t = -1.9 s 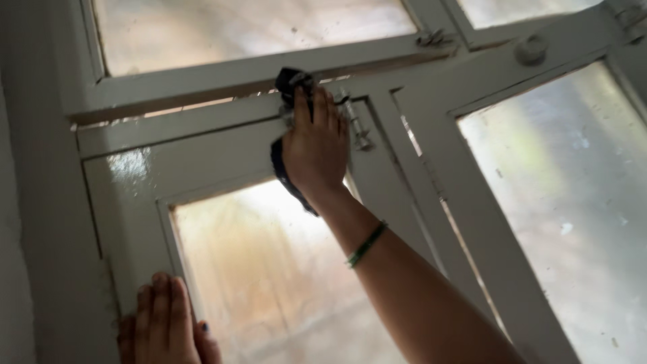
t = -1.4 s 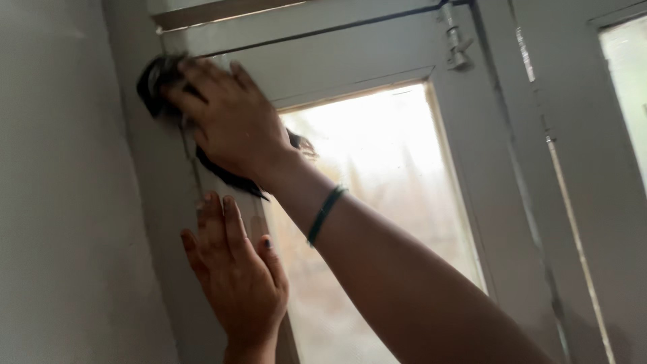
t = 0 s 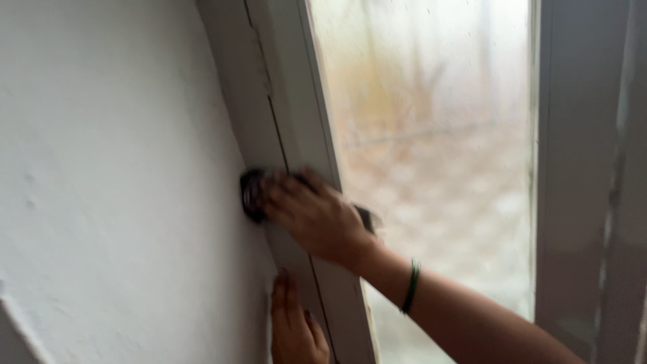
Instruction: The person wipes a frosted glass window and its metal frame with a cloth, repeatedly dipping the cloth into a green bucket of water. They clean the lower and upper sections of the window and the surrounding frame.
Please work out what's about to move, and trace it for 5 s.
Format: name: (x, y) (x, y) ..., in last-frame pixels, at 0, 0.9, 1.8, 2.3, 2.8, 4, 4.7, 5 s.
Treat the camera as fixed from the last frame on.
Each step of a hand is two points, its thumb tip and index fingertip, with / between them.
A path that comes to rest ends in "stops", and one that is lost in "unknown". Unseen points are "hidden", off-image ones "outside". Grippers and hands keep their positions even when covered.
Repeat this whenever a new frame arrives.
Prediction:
dark cleaning cloth: (265, 196) (386, 188) (392, 154) (559, 130) (600, 154) outside (510, 221) (430, 361)
left hand: (306, 316)/(293, 281) (390, 268)/(377, 240) (398, 273)/(381, 244) (401, 271)/(387, 240) (433, 264)/(418, 235) (623, 245)/(606, 211) (459, 337)/(461, 300) (403, 356)/(405, 325)
right hand: (287, 218)/(268, 200) (405, 216)/(391, 191) (408, 182)/(396, 150) (556, 164)/(561, 128) (625, 162)/(605, 136) outside (521, 264)/(521, 239) outside/(420, 352)

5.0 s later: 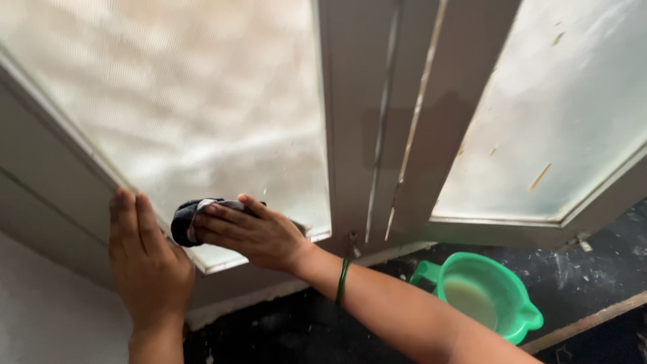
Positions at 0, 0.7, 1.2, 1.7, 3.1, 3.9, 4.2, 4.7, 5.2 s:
dark cleaning cloth: (200, 220) (153, 224) (192, 297) (188, 299) (351, 213) (345, 199) (342, 167) outside outside
left hand: (157, 229)/(139, 193) (145, 311)/(130, 278) (173, 355)/(143, 327) (184, 358)/(154, 329) (302, 272)/(299, 235) (309, 247)/(313, 221) (308, 214)/(313, 169) (319, 154)/(292, 76) (336, 134)/(312, 92)
right hand: (219, 220)/(181, 215) (182, 246)/(150, 236) (209, 301)/(176, 304) (190, 316)/(160, 317) (359, 234)/(364, 214) (342, 206)/(351, 183) (341, 179)/(356, 147) outside unknown

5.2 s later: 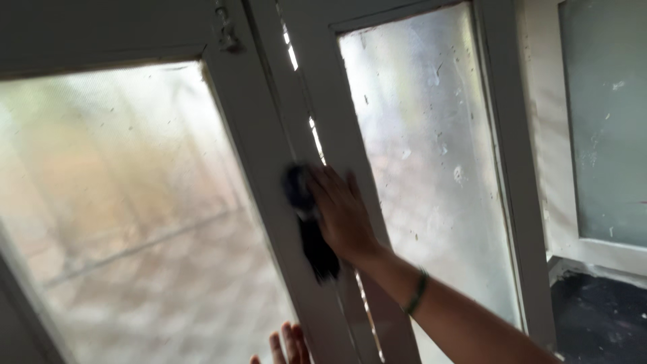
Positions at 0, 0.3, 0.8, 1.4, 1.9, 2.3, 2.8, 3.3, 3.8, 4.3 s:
dark cleaning cloth: (307, 214) (286, 167) (260, 40) (304, 173) (399, 270) (406, 313) (370, 278) outside outside outside
left hand: (314, 341)/(292, 320) (301, 278)/(285, 260) (310, 218)/(297, 208) (319, 224)/(307, 206) (364, 256)/(353, 237) (370, 271)/(360, 254) (369, 296)/(353, 279) outside outside outside
right hand: (321, 215)/(308, 182) (293, 170)/(291, 125) (262, 36)/outside (312, 186)/(314, 158) (402, 269)/(395, 250) (418, 314)/(404, 307) (384, 282)/(371, 261) outside outside outside

